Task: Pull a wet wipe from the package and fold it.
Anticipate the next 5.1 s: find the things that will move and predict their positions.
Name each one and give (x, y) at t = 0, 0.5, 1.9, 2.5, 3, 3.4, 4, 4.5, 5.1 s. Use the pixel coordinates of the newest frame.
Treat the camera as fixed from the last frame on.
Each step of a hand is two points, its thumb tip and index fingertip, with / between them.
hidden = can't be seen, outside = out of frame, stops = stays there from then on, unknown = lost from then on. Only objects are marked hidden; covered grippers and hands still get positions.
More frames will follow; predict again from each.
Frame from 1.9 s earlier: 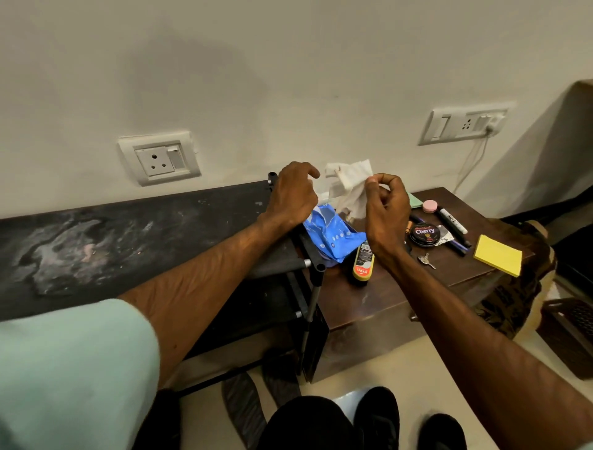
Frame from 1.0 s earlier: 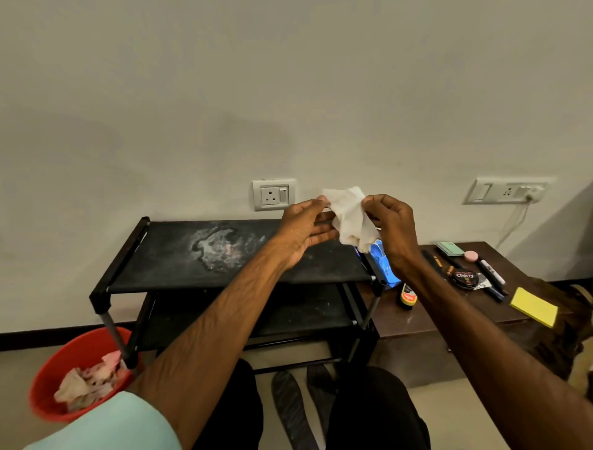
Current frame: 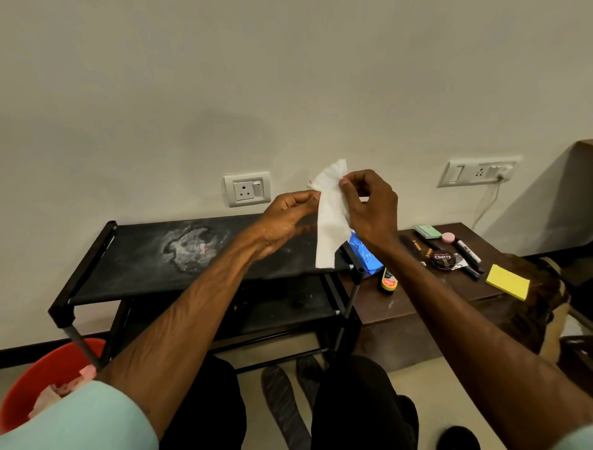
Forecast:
white wet wipe: (331, 212) (337, 212) (345, 207) (343, 209) (342, 211) (342, 209) (339, 210) (332, 207) (287, 254)
left hand: (321, 198)/(331, 196) (334, 188)/(334, 194) (345, 221)/(351, 210) (342, 229)/(350, 206) (335, 236)/(350, 207) (339, 232)/(349, 205) (335, 232)/(346, 205) (334, 230)/(330, 187) (289, 257)/(283, 244)
right hand: (347, 181)/(346, 183) (349, 203)/(349, 202) (362, 239)/(360, 238) (368, 244)/(363, 238) (360, 236)/(362, 235) (361, 249)/(356, 242) (368, 234)/(363, 234) (343, 196)/(335, 198) (286, 238)/(291, 250)

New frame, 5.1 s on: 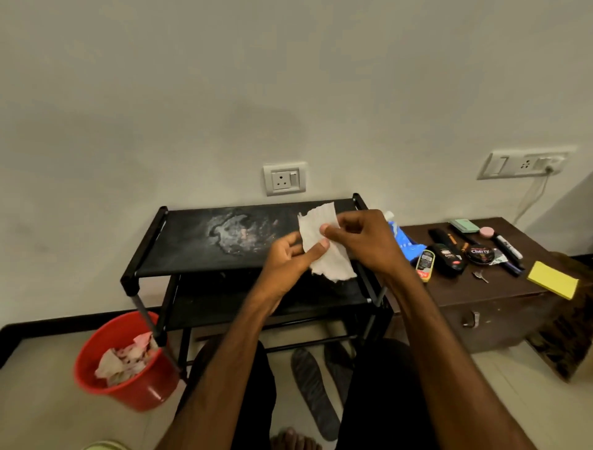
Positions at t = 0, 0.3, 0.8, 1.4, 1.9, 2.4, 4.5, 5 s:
white wet wipe: (325, 241) (314, 272) (325, 289) (319, 304) (320, 296) (311, 300) (316, 318) (317, 321)
left hand: (328, 244)/(320, 232) (303, 272)/(309, 274) (303, 285)/(308, 283) (308, 300)/(309, 281) (307, 291)/(301, 289) (309, 295)/(313, 288) (308, 310)/(309, 304) unknown
right hand: (324, 227)/(329, 238) (324, 259)/(322, 257) (334, 276)/(348, 270) (327, 300)/(327, 288) (330, 288)/(338, 285) (319, 282)/(312, 286) unknown

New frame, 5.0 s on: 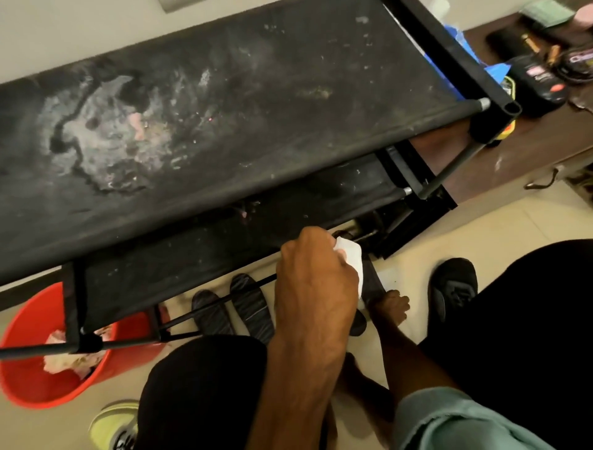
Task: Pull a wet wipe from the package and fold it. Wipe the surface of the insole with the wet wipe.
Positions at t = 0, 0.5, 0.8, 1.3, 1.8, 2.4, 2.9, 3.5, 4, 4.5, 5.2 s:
white wet wipe: (343, 257) (343, 257) (323, 256) (33, 273) hidden outside (158, 26) (127, 57) (59, 77) (128, 109) (115, 128)
dark grey insole: hidden (356, 268) (339, 292) (372, 262) (204, 17) (260, 138) (260, 138) (260, 138) (260, 138) (274, 141) (273, 137)

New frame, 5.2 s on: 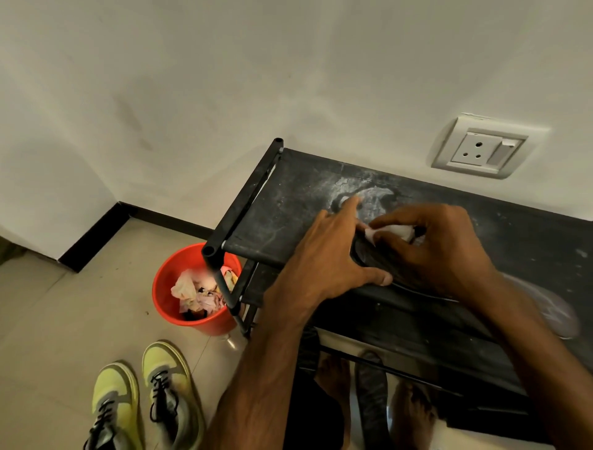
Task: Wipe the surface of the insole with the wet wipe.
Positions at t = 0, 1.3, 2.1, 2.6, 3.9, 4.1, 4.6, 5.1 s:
white wet wipe: (391, 234) (380, 239) (396, 235) (395, 232) (396, 241) (395, 251) (389, 240) (392, 242)
dark grey insole: (463, 286) (466, 279) (476, 278) (480, 278) (476, 278) (473, 276) (479, 278) (480, 277)
left hand: (392, 279)/(359, 194) (395, 282)/(343, 180) (404, 280)/(369, 192) (407, 282)/(359, 185) (407, 279)/(349, 183) stops
right hand: (378, 234)/(371, 222) (374, 240)/(358, 230) (389, 237)/(373, 226) (384, 232)/(375, 227) (385, 246)/(371, 239) (383, 258)/(366, 252) (383, 241)/(366, 227) (380, 245)/(368, 237)

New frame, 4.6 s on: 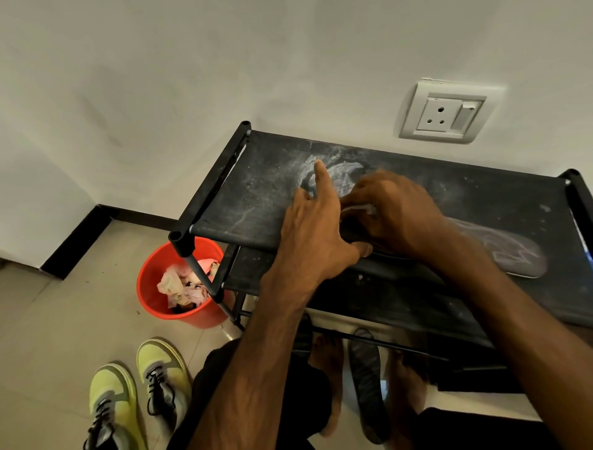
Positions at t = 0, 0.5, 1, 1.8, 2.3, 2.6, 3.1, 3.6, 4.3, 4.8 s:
white wet wipe: (358, 211) (361, 213) (388, 189) (354, 208) (384, 188) (370, 198) (370, 222) (370, 199) (369, 201) (389, 229)
dark grey insole: (448, 240) (449, 239) (433, 228) (440, 228) (438, 230) stops
left hand: (376, 249)/(315, 157) (376, 248)/(313, 158) (378, 246)/(342, 184) (371, 245)/(325, 180) (372, 234)/(333, 185) (365, 238)/(349, 199) (368, 245)/(352, 200) (366, 244)/(350, 202) (367, 243)/(347, 203) (365, 244)/(352, 201)
right hand: (351, 213)/(334, 201) (349, 217)/(337, 210) (375, 192)/(370, 184) (345, 211)/(334, 203) (371, 191)/(363, 185) (354, 203)/(350, 199) (358, 232)/(346, 228) (359, 204)/(353, 197) (359, 204)/(353, 197) (373, 244)/(365, 240)

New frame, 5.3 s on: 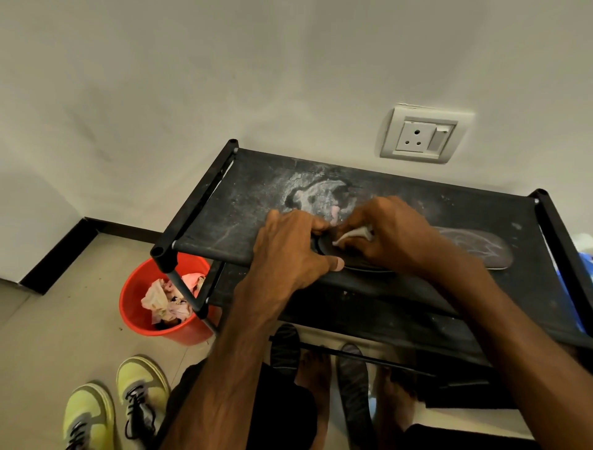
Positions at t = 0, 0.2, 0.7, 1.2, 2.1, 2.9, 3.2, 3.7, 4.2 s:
white wet wipe: (354, 235) (368, 252) (358, 219) (374, 256) (359, 244) (378, 204) (375, 213) (346, 227) (333, 236)
right hand: (343, 242)/(332, 236) (356, 266)/(347, 261) (347, 223)/(343, 217) (360, 268)/(351, 263) (346, 257)/(336, 252) (365, 203)/(363, 199) (359, 215)/(357, 209) (335, 231)/(327, 227) (324, 242)/(312, 234)

